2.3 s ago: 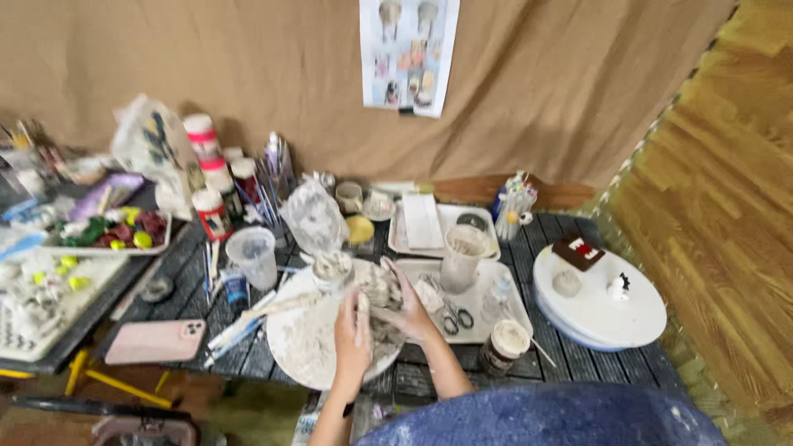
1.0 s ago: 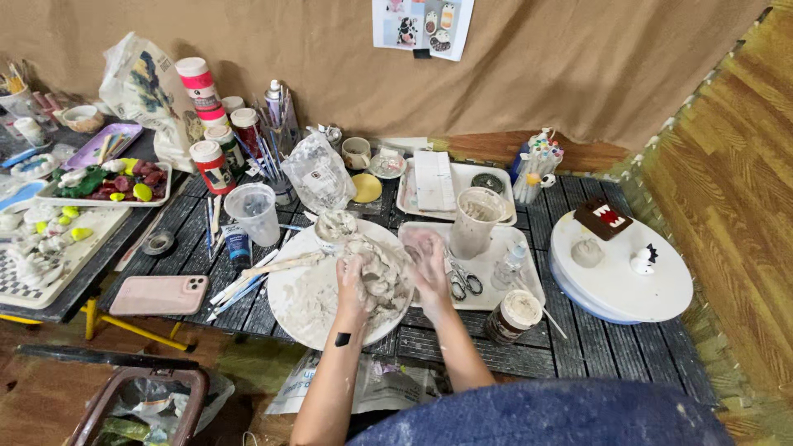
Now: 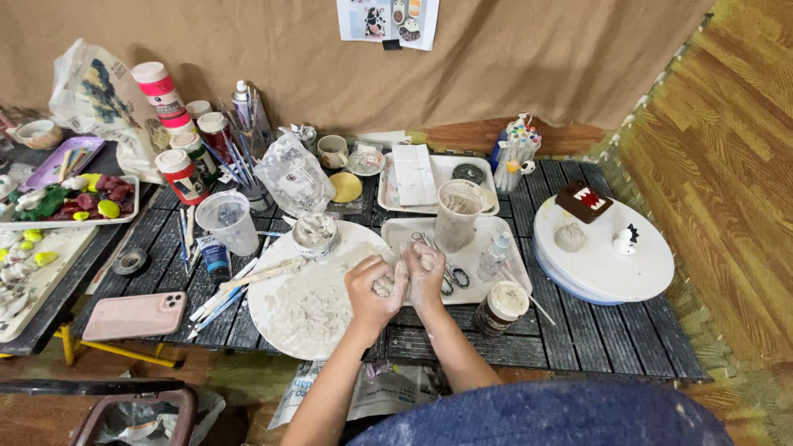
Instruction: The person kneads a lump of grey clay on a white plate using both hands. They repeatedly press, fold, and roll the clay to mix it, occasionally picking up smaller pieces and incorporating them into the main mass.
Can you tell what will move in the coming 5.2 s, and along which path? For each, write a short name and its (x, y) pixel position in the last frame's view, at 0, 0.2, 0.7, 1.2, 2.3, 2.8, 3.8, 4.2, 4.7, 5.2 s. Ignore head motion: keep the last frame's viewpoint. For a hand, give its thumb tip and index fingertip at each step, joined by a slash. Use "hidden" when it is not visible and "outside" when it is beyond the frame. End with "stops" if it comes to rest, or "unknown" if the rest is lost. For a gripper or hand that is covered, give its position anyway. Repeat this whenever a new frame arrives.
large grey clay lump: (399, 275) (384, 276) (392, 272) (413, 265) (393, 277) (391, 275) (361, 238) (360, 238) (355, 237) (353, 237)
left hand: (404, 267)/(390, 276) (378, 264)/(369, 276) (395, 291)/(362, 255) (411, 281)/(402, 253) (405, 294)/(377, 266) (394, 292)/(375, 261) (366, 323)/(366, 293) (372, 320)/(376, 287) (368, 318)/(375, 290) (384, 321)/(373, 287)
right hand: (407, 249)/(420, 245) (393, 262)/(408, 240) (422, 258)/(405, 249) (415, 267)/(408, 247) (409, 260)/(403, 251) (411, 263)/(404, 254) (373, 214)/(380, 204) (372, 224)/(365, 213) (352, 270)/(364, 215) (346, 257)/(350, 222)

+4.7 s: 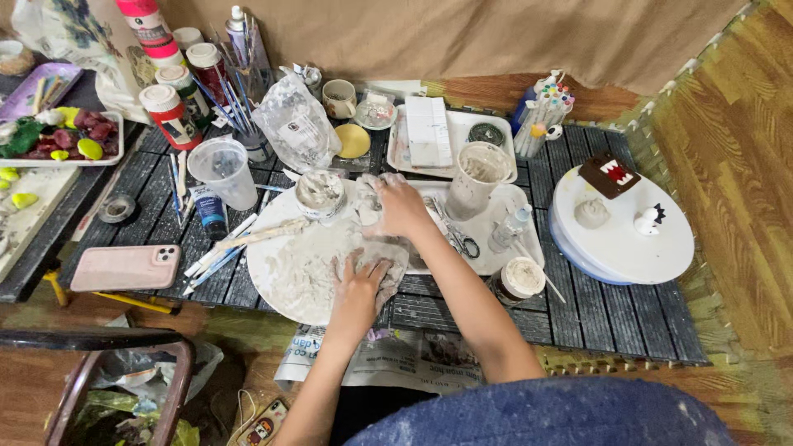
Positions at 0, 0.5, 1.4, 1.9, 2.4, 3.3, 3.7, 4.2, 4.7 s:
large grey clay lump: (370, 204) (363, 208) (341, 194) stops
small grey clay lump: hidden hidden hidden (386, 271) (440, 243) (450, 243) (405, 239) (390, 241) (426, 212)
left hand: (379, 290)/(388, 262) (396, 295)/(387, 259) (291, 304)/(277, 274) (301, 308)/(299, 275) (300, 308)/(297, 274) (310, 310)/(303, 277) (334, 306)/(328, 282) (339, 301)/(327, 275) (344, 303)/(339, 278)
right hand: (363, 238)/(379, 178) (357, 224)/(363, 185) (355, 223)/(385, 177) (371, 286)/(377, 260) (429, 251)/(435, 224) (431, 248)/(448, 226) (396, 250)/(404, 218) (378, 253)/(388, 223) (437, 204)/(437, 193)

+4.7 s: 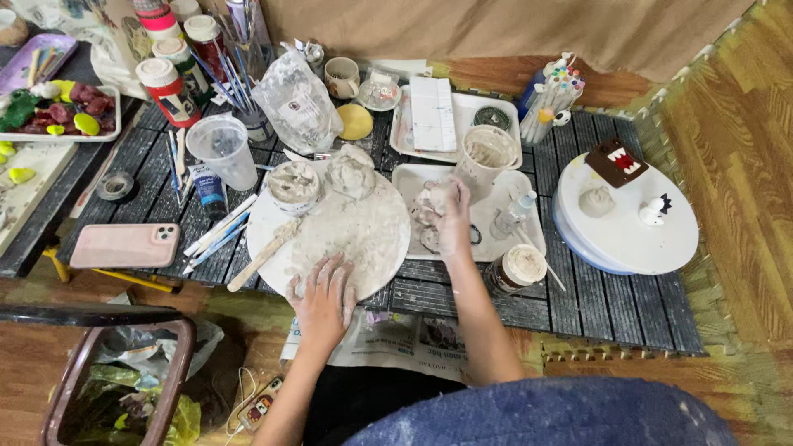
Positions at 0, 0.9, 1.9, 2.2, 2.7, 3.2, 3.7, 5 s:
small grey clay lump: (435, 201) (388, 247) (378, 246) (376, 241) (370, 243) (363, 248) (369, 259) (339, 264)
left hand: (351, 290)/(346, 265) (399, 258)/(386, 231) (372, 256)/(368, 240) (360, 253)/(358, 237) (364, 257)/(356, 243) (354, 253)/(349, 228) (370, 261)/(366, 251) (350, 246)/(350, 246)
right hand: (446, 193)/(446, 182) (404, 241)/(400, 224) (384, 246)/(382, 230) (374, 248)/(377, 222) (377, 246)/(376, 232) (377, 252)/(377, 230) (385, 248)/(374, 243) (402, 242)/(383, 230)

